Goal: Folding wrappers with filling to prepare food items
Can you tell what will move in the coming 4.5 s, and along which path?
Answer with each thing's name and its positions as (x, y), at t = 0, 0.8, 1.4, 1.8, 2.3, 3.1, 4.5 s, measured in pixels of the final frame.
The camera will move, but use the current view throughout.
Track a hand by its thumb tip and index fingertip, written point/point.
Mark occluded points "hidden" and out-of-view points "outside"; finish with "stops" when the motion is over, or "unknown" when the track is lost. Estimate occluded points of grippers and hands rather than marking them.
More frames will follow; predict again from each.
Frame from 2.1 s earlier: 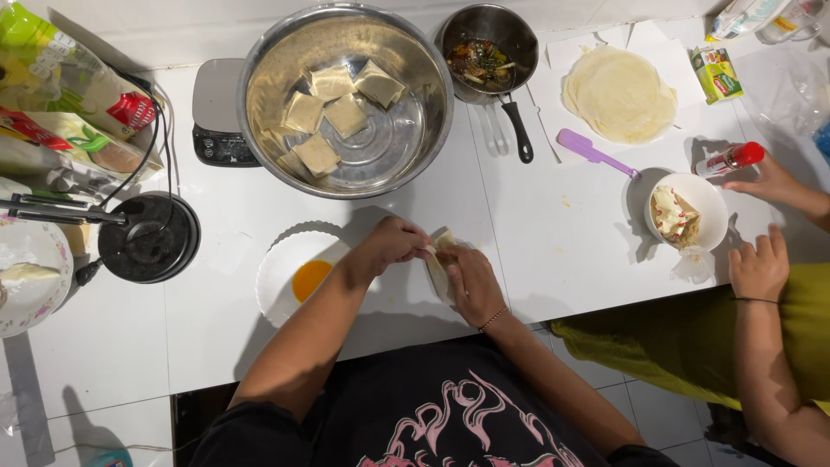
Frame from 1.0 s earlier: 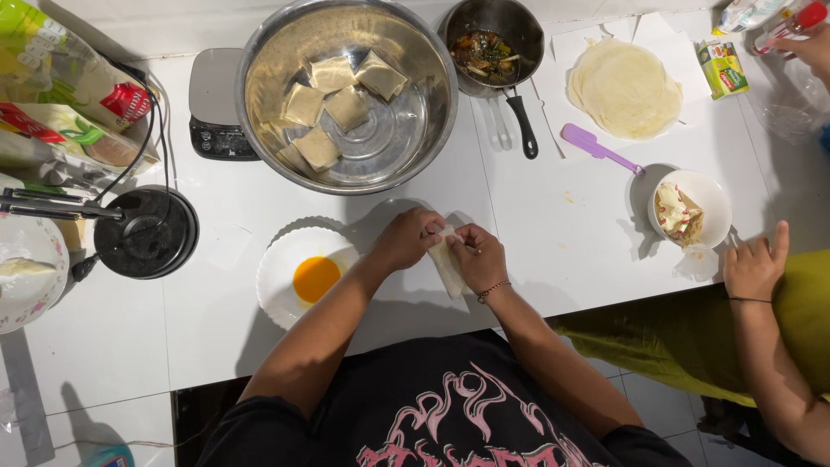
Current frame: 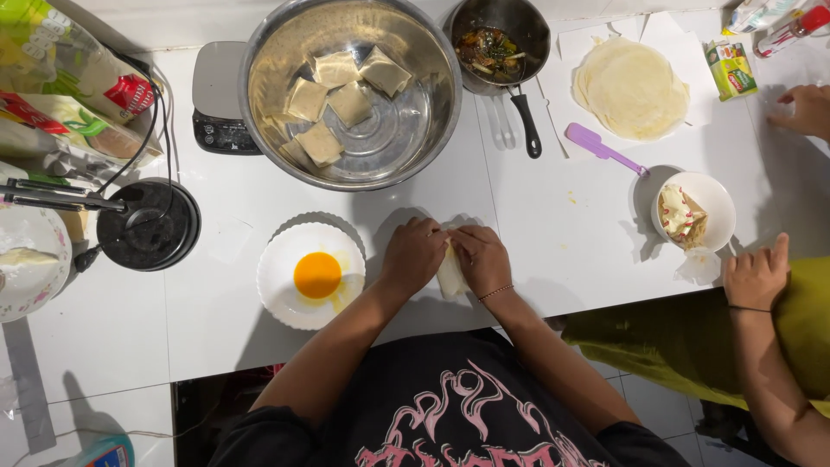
left hand: (443, 245)/(443, 239) (436, 281)/(439, 263) (455, 302)/(456, 280) (458, 336)/(451, 285) (454, 329)/(448, 289) (452, 331)/(449, 300) (455, 271)/(448, 274)
right hand: (455, 241)/(449, 234) (320, 313)/(308, 269) (316, 338)/(321, 291) (468, 291)/(445, 273) (449, 308)/(455, 265) (470, 301)/(460, 284) (471, 268)/(470, 265)

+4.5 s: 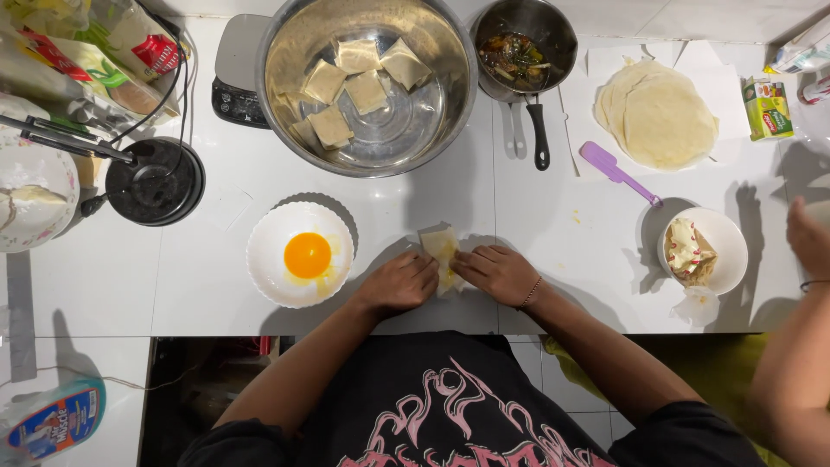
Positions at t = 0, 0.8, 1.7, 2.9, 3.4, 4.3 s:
folded filled wrapper parcel: (444, 257) (442, 248) (443, 242) (427, 235) (456, 226) (418, 114)
left hand: (442, 270)/(435, 273) (433, 254)/(434, 256) (429, 240)/(422, 245) (421, 230)/(416, 227) (399, 219)/(411, 230) (246, 322)/(269, 313)
right hand: (458, 270)/(458, 267) (464, 250)/(460, 251) (450, 237)/(461, 239) (436, 248)/(427, 222) (463, 222)/(455, 222) (413, 109)/(419, 107)

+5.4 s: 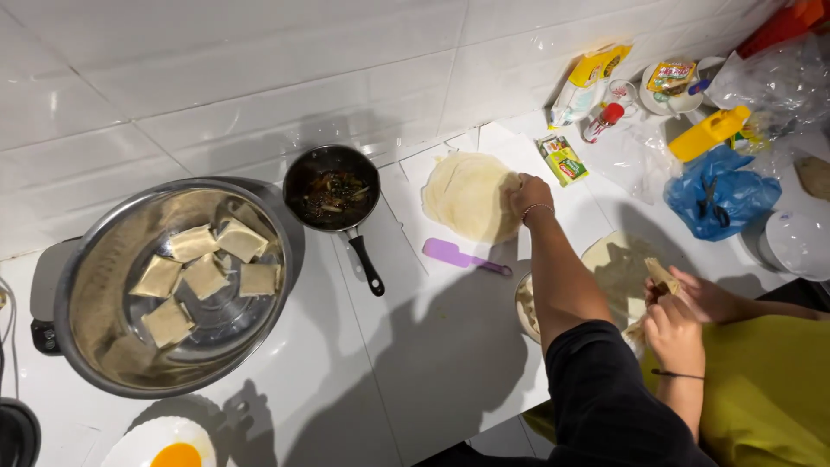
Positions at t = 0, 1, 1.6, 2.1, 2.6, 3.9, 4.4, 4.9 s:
thin round wrapper sheet: (475, 197) (518, 201) (314, 405) (329, 386) (313, 397) stops
piping bag of brown filling: (661, 276) (661, 276) (661, 276) (661, 276) (583, 309) outside outside (358, 448)
right hand: (518, 192)/(522, 180) (523, 196)/(525, 169) (360, 383)/(370, 355) (398, 363)/(392, 339) (602, 313)/(601, 309) outside outside outside

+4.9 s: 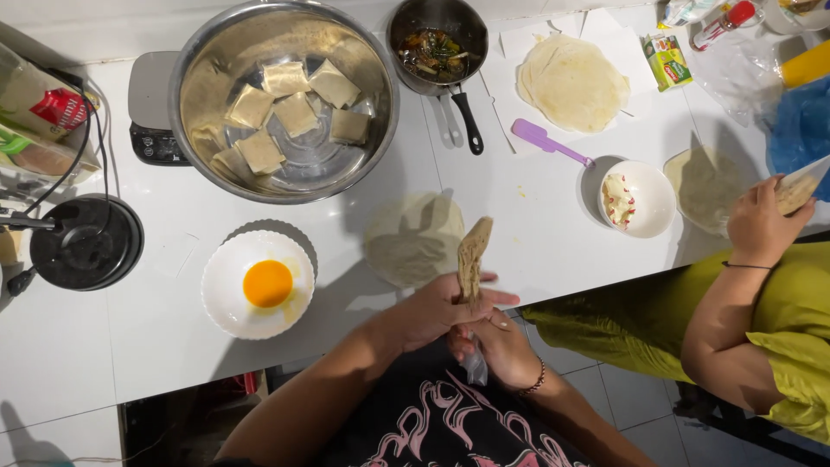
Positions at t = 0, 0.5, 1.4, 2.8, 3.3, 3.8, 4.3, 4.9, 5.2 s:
piping bag of brown filling: (471, 266) (458, 283) (455, 264) (443, 203) (457, 204) (474, 213) (470, 216) (471, 223) (462, 228)
left hand: (493, 309)/(504, 289) (473, 286)/(491, 319) (473, 259)/(463, 249) (387, 266)/(374, 233) (392, 270)/(374, 235) stops
right hand: (461, 320)/(469, 341) (464, 333)/(475, 360) (538, 336)/(497, 280) (440, 186)/(437, 215) (456, 185)/(458, 202) (478, 192)/(469, 218) (460, 200)/(479, 211) (463, 211)/(461, 216) (451, 215)/(457, 226)

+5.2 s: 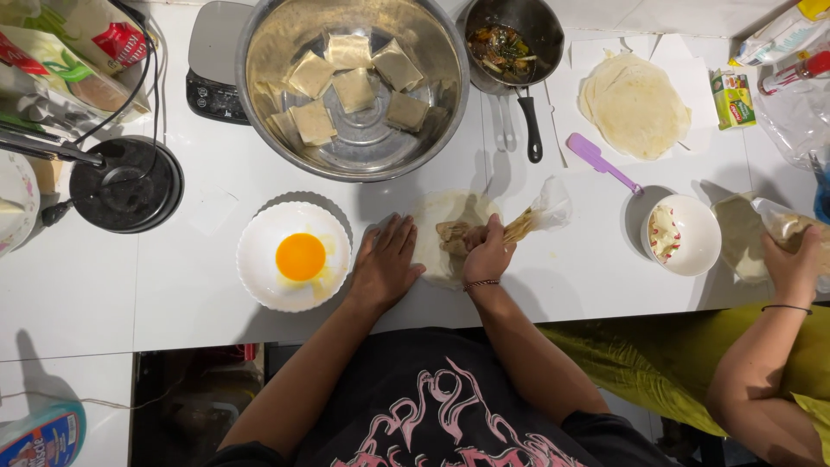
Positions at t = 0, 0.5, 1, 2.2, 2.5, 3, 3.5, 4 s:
piping bag of brown filling: (506, 233) (531, 228) (629, 255) (701, 212) stops
white sauce pouch with red print: (664, 232) (664, 232) (664, 232) (622, 227) (486, 238) (473, 234) stops
right hand: (496, 219)/(498, 230) (527, 215)/(520, 226) (638, 244)/(638, 252) (607, 219)/(631, 204) (486, 250)/(485, 224) (482, 241)/(485, 231) (480, 235)/(484, 230) (471, 249)/(477, 214)

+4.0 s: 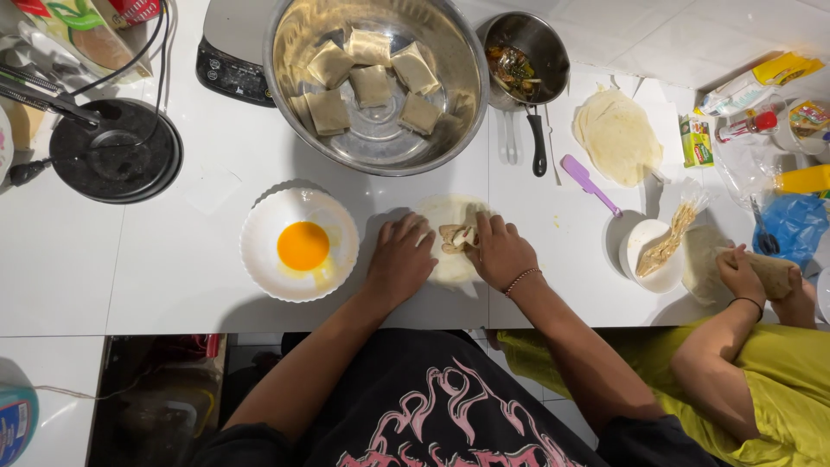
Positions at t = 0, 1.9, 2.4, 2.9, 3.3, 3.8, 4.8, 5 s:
piping bag of brown filling: (667, 241) (667, 241) (667, 241) (670, 234) (702, 235) (606, 242) (518, 221) (519, 221)
white sauce pouch with red print: (472, 236) (660, 243) (668, 239) (650, 246) stops
left hand: (438, 258)/(433, 232) (550, 333)/(575, 294) unknown
right hand: (473, 251)/(482, 218) (654, 241)/(677, 237) (667, 240)/(692, 227) (661, 258)/(675, 264) (704, 257)/(716, 261) (610, 224)/(597, 243) (519, 203)/(516, 228) (521, 204)/(517, 227)

